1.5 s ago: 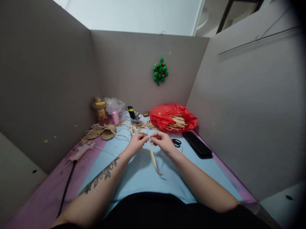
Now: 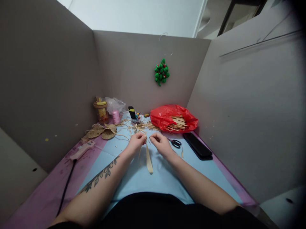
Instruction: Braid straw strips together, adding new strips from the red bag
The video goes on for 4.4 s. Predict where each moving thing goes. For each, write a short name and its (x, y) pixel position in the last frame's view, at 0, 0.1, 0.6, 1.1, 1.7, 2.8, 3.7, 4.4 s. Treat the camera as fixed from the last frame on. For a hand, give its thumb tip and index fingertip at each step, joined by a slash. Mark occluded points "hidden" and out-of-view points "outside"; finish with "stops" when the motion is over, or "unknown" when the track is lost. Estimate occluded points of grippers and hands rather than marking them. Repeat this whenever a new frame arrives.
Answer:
single pale straw strip: hidden hidden hidden (160, 136) hidden hidden (160, 135) (150, 142)
right hand: (149, 139)/(150, 141) (148, 140)/(150, 139) (150, 137)/(151, 141) (149, 141)/(150, 142) (149, 140)/(150, 143) (150, 139)/(153, 141) (162, 140)/(164, 139) (150, 145)/(151, 144)

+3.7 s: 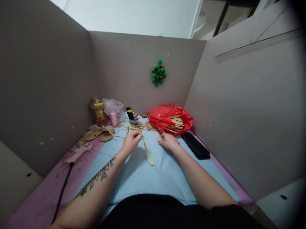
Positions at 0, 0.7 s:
single pale straw strip: (158, 135) (147, 143)
right hand: (160, 141)/(162, 139) (148, 146)/(149, 145)

